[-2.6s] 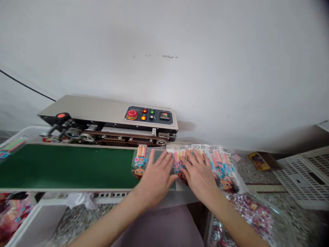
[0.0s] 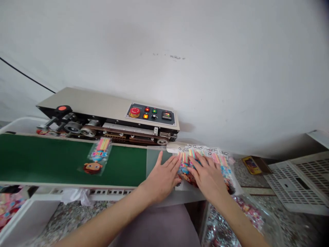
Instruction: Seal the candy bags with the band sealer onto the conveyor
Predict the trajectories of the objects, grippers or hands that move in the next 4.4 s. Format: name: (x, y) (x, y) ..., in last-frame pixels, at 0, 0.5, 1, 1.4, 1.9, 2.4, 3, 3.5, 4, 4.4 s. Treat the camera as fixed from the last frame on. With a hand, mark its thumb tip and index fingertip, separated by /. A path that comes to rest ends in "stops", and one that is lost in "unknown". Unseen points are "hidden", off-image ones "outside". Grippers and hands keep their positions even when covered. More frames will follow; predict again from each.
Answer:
colorful candy bag: (184, 168) (180, 169) (171, 165) (154, 162) (96, 157) (96, 157) hidden hidden hidden hidden
colorful candy bag: hidden hidden (186, 166) (172, 166) (171, 169) (162, 163) (94, 156) (94, 156) hidden hidden
colorful candy bag: hidden hidden hidden hidden (188, 164) (175, 164) (171, 164) (124, 160) stops
colorful candy bag: hidden hidden hidden hidden hidden hidden (184, 165) (177, 166) (173, 168) (156, 164)
colorful candy bag: hidden hidden hidden hidden hidden hidden hidden hidden (185, 166) (172, 167)
left hand: (183, 179)/(185, 162) (176, 177)/(180, 175) (173, 172)/(176, 160) (156, 167)/(161, 156) (175, 176)/(178, 161) (169, 171)/(167, 154) (177, 178)/(180, 162) (174, 169)/(178, 159) (176, 172)/(179, 159) (157, 166)/(161, 154)
right hand: (190, 167)/(189, 158) (184, 170)/(181, 158) (187, 169)/(185, 158) (176, 168)/(174, 157) (187, 164)/(188, 152) (172, 165)/(176, 152) (186, 166)/(185, 154) (182, 164)/(183, 156) (186, 166)/(186, 155) (175, 165)/(175, 154)

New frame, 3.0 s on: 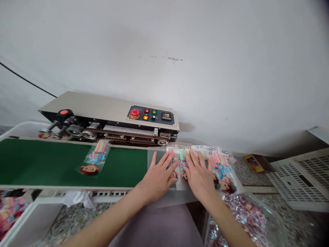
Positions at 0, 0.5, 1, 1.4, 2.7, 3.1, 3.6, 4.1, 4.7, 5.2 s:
colorful candy bag: (171, 165) (125, 161) (125, 161) (125, 161) hidden hidden hidden hidden hidden hidden
colorful candy bag: (184, 165) (177, 166) (174, 168) (157, 164) hidden hidden hidden hidden hidden hidden
colorful candy bag: hidden hidden (186, 166) (172, 167) (162, 163) (120, 161) (120, 161) hidden hidden hidden
colorful candy bag: hidden hidden hidden hidden hidden (181, 166) (162, 163) (107, 160) (107, 160) hidden
colorful candy bag: hidden hidden hidden hidden hidden hidden (180, 167) (173, 165) (125, 159) (61, 157)
left hand: (178, 179)/(181, 162) (174, 169)/(178, 159) (176, 172)/(180, 159) (158, 166)/(161, 155) (169, 176)/(169, 161) (193, 177)/(192, 163) (163, 172)/(169, 162) (180, 176)/(183, 163) (144, 172)/(152, 165) (182, 163)/(181, 162)
right hand: (186, 166)/(185, 154) (182, 165)/(183, 156) (186, 166)/(186, 155) (176, 165)/(175, 154) (176, 164)/(182, 153) (202, 168)/(195, 159) (180, 169)/(180, 158) (190, 170)/(190, 157) (194, 168)/(192, 159) (192, 171)/(192, 159)

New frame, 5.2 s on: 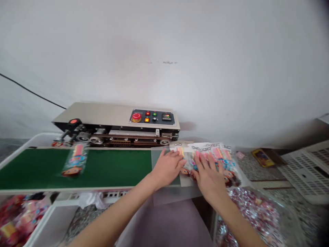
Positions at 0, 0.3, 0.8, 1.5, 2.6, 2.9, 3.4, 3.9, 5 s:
colorful candy bag: (182, 163) (181, 164) (148, 158) (77, 160) hidden hidden hidden hidden hidden
colorful candy bag: hidden hidden (184, 164) (186, 164) (166, 162) (136, 162) (136, 162) (136, 162) hidden
colorful candy bag: hidden hidden hidden hidden (178, 163) (180, 163) (176, 164) (144, 159) hidden
colorful candy bag: hidden hidden hidden hidden hidden (191, 162) (186, 163) (182, 164) (173, 164)
left hand: (185, 160)/(185, 159) (188, 171)/(188, 159) (166, 165)/(168, 156) (185, 171)/(188, 158) (167, 170)/(167, 156) (171, 164)/(174, 154) (182, 173)/(180, 156) (167, 166)/(166, 155) (175, 168)/(178, 157)
right hand: (196, 167)/(195, 156) (195, 167)/(194, 155) (184, 163)/(184, 152) (196, 163)/(192, 155) (182, 165)/(178, 154) (195, 166)/(189, 156) (188, 158)/(183, 150) (186, 160)/(184, 154) (189, 171)/(187, 159)

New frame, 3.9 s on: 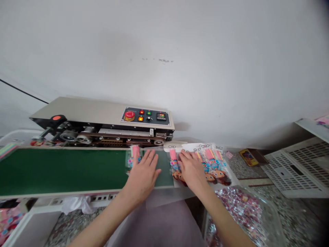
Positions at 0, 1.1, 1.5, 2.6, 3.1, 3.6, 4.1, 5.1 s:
colorful candy bag: (175, 165) (166, 165) (127, 162) hidden hidden hidden hidden hidden
colorful candy bag: hidden (180, 168) (173, 166) (79, 165) (79, 165) hidden hidden hidden
colorful candy bag: hidden hidden hidden (197, 166) (187, 164) (167, 163) (121, 164) (121, 164)
colorful candy bag: hidden hidden hidden hidden hidden (184, 164) (177, 167) (176, 166)
left hand: (159, 167)/(158, 156) (168, 169)/(171, 158) (168, 175)/(171, 162) (199, 177)/(201, 163) (195, 172)/(193, 160) (169, 171)/(171, 159) (180, 179)/(180, 165) (183, 183)/(182, 165)
right hand: (178, 160)/(176, 154) (182, 171)/(179, 160) (176, 167)/(174, 156) (203, 163)/(205, 152) (197, 160)/(197, 151) (177, 162)/(181, 152) (181, 151)/(172, 147) (179, 150)/(173, 152)

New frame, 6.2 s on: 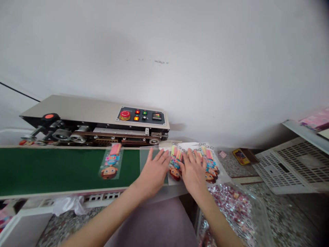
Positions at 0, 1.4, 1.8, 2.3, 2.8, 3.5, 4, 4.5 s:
colorful candy bag: (175, 163) (124, 162) (124, 162) (124, 162) hidden hidden hidden hidden
colorful candy bag: hidden (170, 165) (167, 164) (156, 162) (102, 162) (102, 162) hidden hidden
colorful candy bag: hidden hidden (182, 163) (169, 163) (171, 165) (127, 162) stops
colorful candy bag: hidden hidden hidden hidden (179, 166) (171, 164) (145, 162) (84, 164)
colorful candy bag: hidden hidden hidden hidden hidden (198, 160) (179, 162) (175, 165)
left hand: (168, 167)/(173, 157) (164, 167)/(168, 156) (169, 167)/(170, 155) (157, 165)/(159, 151) (174, 171)/(175, 158) (176, 170)/(176, 158) (152, 167)/(153, 155) (176, 171)/(180, 159)
right hand: (180, 162)/(182, 154) (176, 162)/(177, 152) (180, 163)/(179, 153) (167, 162)/(166, 152) (181, 162)/(182, 153) (197, 162)/(198, 153) (181, 164)/(183, 154) (185, 163)/(184, 152)

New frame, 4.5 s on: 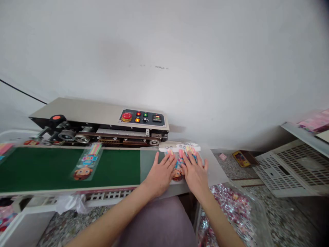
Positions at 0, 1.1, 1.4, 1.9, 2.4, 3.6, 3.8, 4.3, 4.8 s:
colorful candy bag: (174, 165) (72, 161) (72, 161) hidden hidden hidden hidden hidden hidden
colorful candy bag: (182, 162) (157, 162) (128, 161) (128, 161) (128, 161) hidden hidden hidden hidden
colorful candy bag: hidden (179, 159) (174, 160) (160, 160) (126, 159) hidden hidden hidden hidden
colorful candy bag: hidden hidden (183, 161) (170, 165) (170, 165) (170, 166) (170, 166) (171, 164) (150, 162)
colorful candy bag: hidden hidden hidden (182, 160) (183, 159) hidden hidden (183, 162) (172, 164)
left hand: (176, 171)/(179, 159) (162, 170)/(163, 158) (167, 166)/(171, 156) (165, 168)/(167, 157) (143, 168)/(144, 158) (170, 174)/(174, 163) (170, 174)/(174, 163) (176, 173)/(177, 161) (157, 170)/(158, 157)
right hand: (184, 163)/(183, 152) (178, 164)/(183, 154) (180, 161)/(182, 151) (173, 166)/(171, 155) (177, 161)/(177, 154) (171, 149)/(167, 152) (173, 150)/(166, 149) (186, 156)/(183, 149) (175, 163)/(173, 153)

